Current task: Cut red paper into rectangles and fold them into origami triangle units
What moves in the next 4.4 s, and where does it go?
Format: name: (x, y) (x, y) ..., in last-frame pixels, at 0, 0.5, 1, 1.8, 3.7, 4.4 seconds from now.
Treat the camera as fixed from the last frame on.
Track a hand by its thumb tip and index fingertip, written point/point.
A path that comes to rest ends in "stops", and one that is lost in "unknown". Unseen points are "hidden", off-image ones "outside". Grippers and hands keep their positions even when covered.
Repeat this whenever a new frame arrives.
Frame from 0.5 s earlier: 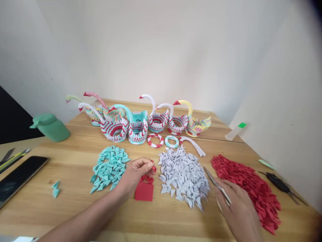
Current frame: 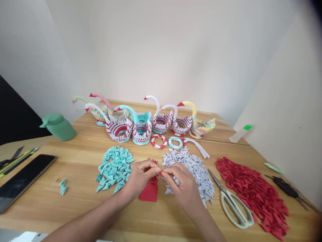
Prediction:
small folded red paper unit: (160, 173) (154, 163) (155, 161) (159, 163) hidden hidden
left hand: (162, 169)/(159, 173) (153, 159)/(153, 163) (154, 159)/(152, 159) (158, 164)/(158, 164) unknown
right hand: (166, 173)/(163, 176) (165, 175)/(159, 179) (185, 188)/(177, 201) (162, 165)/(160, 167) (148, 196)/(147, 187) (149, 193)/(153, 198)

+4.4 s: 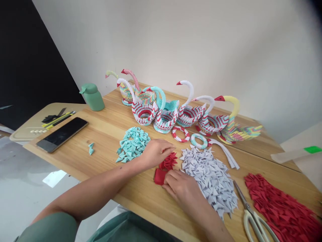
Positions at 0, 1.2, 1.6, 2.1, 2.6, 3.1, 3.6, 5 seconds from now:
red paper rectangle: (162, 175) (185, 159) (184, 159) (183, 159) (181, 159) (182, 158) (186, 156) (178, 148)
left hand: (174, 149)/(177, 150) (183, 156)/(183, 161) (184, 161)/(183, 158) (184, 163)/(182, 159) (185, 162)/(183, 160) (186, 161)/(179, 164) (185, 156)/(177, 160) (179, 148)/(172, 155)
right hand: (165, 181)/(167, 187) (190, 161)/(189, 164) (188, 161)/(189, 154) (188, 161)/(186, 159) (188, 160)/(186, 163) (187, 160)/(185, 162) (189, 159)/(189, 151) (227, 194)/(222, 178)

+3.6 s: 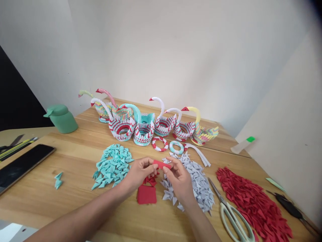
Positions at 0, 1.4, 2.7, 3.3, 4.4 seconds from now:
red paper rectangle: (163, 165) (155, 159) (162, 170) stops
left hand: (160, 165)/(156, 171) (155, 158)/(150, 166) (158, 173)/(157, 182) (162, 169)/(162, 175) (159, 172)/(162, 175)
right hand: (165, 167)/(166, 159) (193, 192)/(189, 178) (165, 171)/(165, 174) (166, 170)/(163, 168) (167, 170)/(164, 173)

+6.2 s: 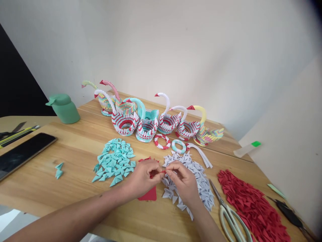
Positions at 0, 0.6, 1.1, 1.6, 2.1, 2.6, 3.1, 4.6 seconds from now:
right hand: (168, 170)/(167, 172) (169, 169)/(168, 174) (166, 172)/(166, 177) (172, 168)/(167, 170) (168, 170)/(167, 175) (165, 172)/(166, 178) (167, 171)/(166, 176) (203, 153)/(202, 157)

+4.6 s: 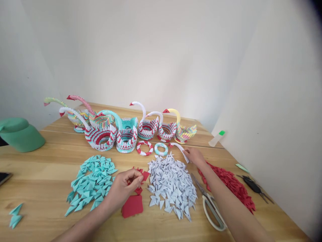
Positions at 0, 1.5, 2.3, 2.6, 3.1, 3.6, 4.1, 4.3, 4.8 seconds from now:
left hand: (143, 177)/(141, 184) (143, 177)/(141, 184) (143, 177)/(141, 184) (143, 177)/(141, 184) (144, 180)/(142, 187) (144, 180)/(143, 186) (147, 181)/(144, 187) (144, 178)/(145, 184) (141, 174)/(142, 170)
right hand: (183, 151)/(183, 153) (182, 152)/(182, 150) (182, 149)/(182, 152) (182, 150)/(183, 148) (158, 173)/(154, 167) (147, 171)/(146, 177) (146, 176)/(145, 182) (148, 178)/(145, 181) (151, 174)/(144, 172)

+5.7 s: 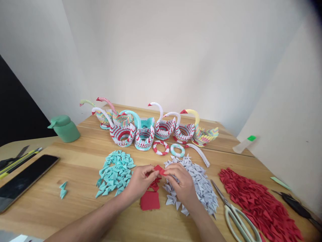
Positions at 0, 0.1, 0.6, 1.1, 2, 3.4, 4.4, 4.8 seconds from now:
red paper rectangle: (159, 171) (160, 171) (161, 172) (160, 168) (159, 177) (157, 175) (158, 178) (159, 177)
right hand: (167, 174)/(164, 175) (167, 173)/(165, 175) (165, 172)/(168, 175) (162, 175)/(161, 164) (166, 173)/(163, 173) (167, 173)/(160, 169) (162, 175)/(161, 178) (163, 175)/(163, 179)

